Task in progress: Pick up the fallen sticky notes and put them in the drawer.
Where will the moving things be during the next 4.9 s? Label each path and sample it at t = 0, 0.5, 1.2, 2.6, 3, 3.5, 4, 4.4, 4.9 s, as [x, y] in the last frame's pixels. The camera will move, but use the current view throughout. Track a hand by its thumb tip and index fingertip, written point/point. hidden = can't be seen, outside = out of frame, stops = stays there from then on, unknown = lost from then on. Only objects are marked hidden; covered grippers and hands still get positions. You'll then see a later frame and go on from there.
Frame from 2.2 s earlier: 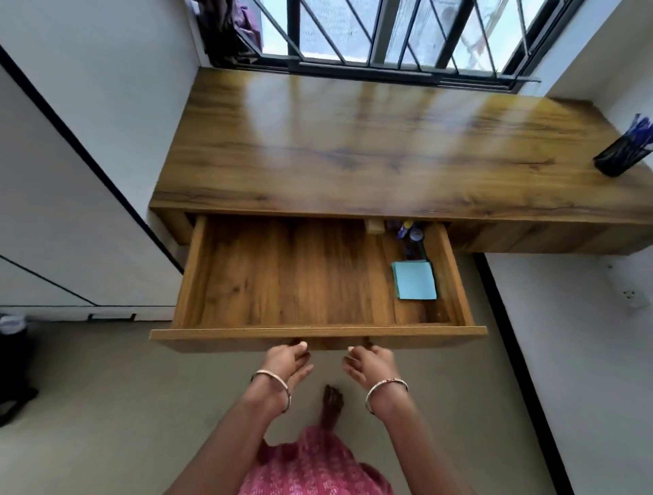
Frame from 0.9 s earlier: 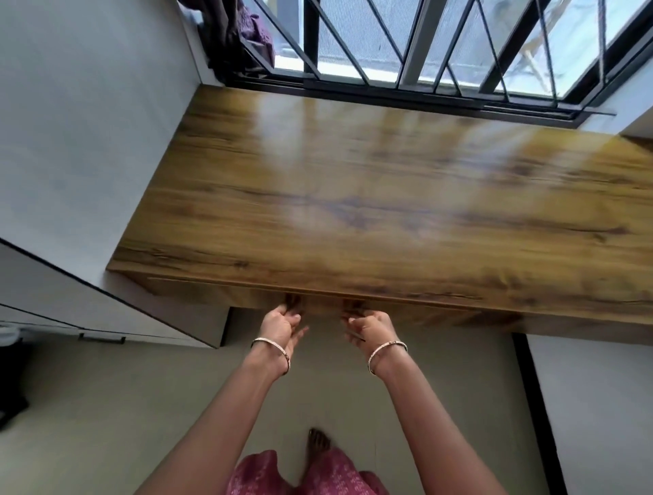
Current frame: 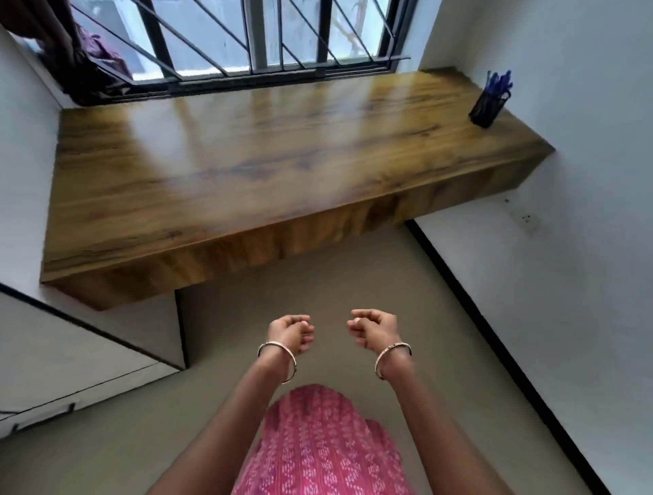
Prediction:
blue sticky note pad: hidden hidden outside [480, 492] outside outside outside [473, 473] [279, 325]
green sticky note pad: hidden outside outside outside outside outside outside [526, 443] [366, 300]
left hand: [303, 328]/[309, 322] [444, 461]/[461, 465] outside outside/[475, 470] outside/[490, 492] outside/[542, 494] outside [482, 491]/[466, 464] [274, 336]/[263, 319]
right hand: [353, 325]/[352, 317] outside outside outside outside outside outside [555, 464]/[553, 448] [381, 309]/[386, 301]

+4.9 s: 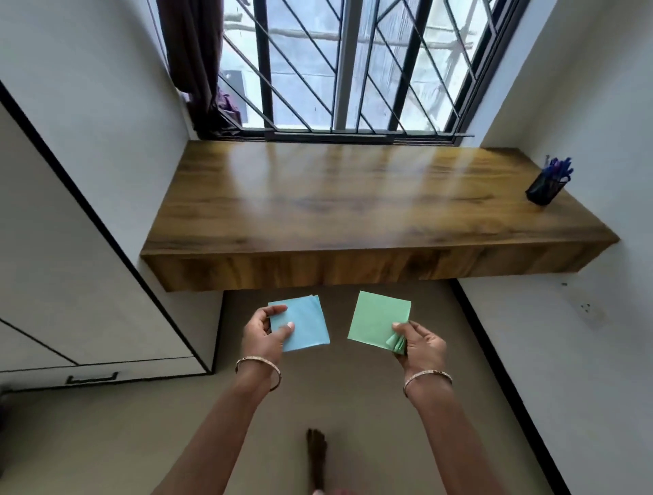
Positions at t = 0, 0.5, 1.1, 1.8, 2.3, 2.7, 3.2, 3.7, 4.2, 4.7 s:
wooden desk drawer: [301, 269] [301, 269] [301, 269] [288, 287] [298, 290] [296, 305] [293, 311] stops
blue sticky note pad: [300, 322] [271, 233] [270, 228] stops
green sticky note pad: [380, 320] [324, 230] [312, 224] [313, 224] [313, 224] [313, 224] [313, 224] [313, 224] [312, 224] [318, 224]
left hand: [294, 329]/[288, 313] [267, 234]/[260, 221] [254, 222]/[248, 221] [248, 287]/[263, 287] [240, 320]/[261, 313] [237, 358]/[258, 352] [273, 377]/[288, 383] [262, 252]/[264, 260] [280, 230]/[243, 227] [265, 217]/[261, 222]
right hand: [391, 330]/[396, 324] [333, 230]/[337, 222] [328, 218]/[333, 218] [306, 290]/[308, 276] [308, 320]/[310, 307] [312, 366]/[313, 351] [335, 371]/[326, 369] [337, 250]/[334, 248] [311, 220]/[330, 219] [323, 221]/[327, 217]

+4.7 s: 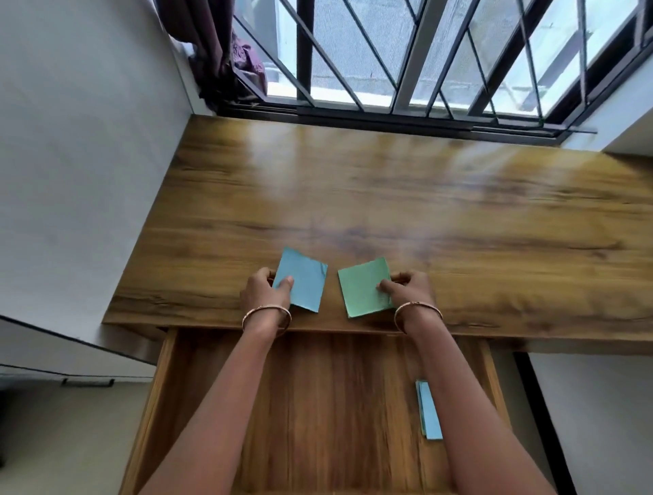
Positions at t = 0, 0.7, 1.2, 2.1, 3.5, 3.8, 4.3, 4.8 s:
wooden desk drawer: [321, 418] [321, 418] [321, 418] [321, 418] [321, 418] [321, 418] [320, 413] [325, 355]
green sticky note pad: [366, 287] [385, 294] [425, 310] [444, 407] [453, 437] [453, 437] [453, 437] hidden
left hand: [290, 276]/[283, 279] [359, 297]/[372, 292] [407, 314]/[410, 313] [427, 418]/[416, 414] [354, 493]/outside outside outside/[287, 493] [306, 404]/[299, 379]
right hand: [376, 287]/[384, 283] [401, 289]/[413, 293] [448, 302]/[456, 311] [453, 417]/[466, 399] outside outside outside [350, 411]/[359, 382]

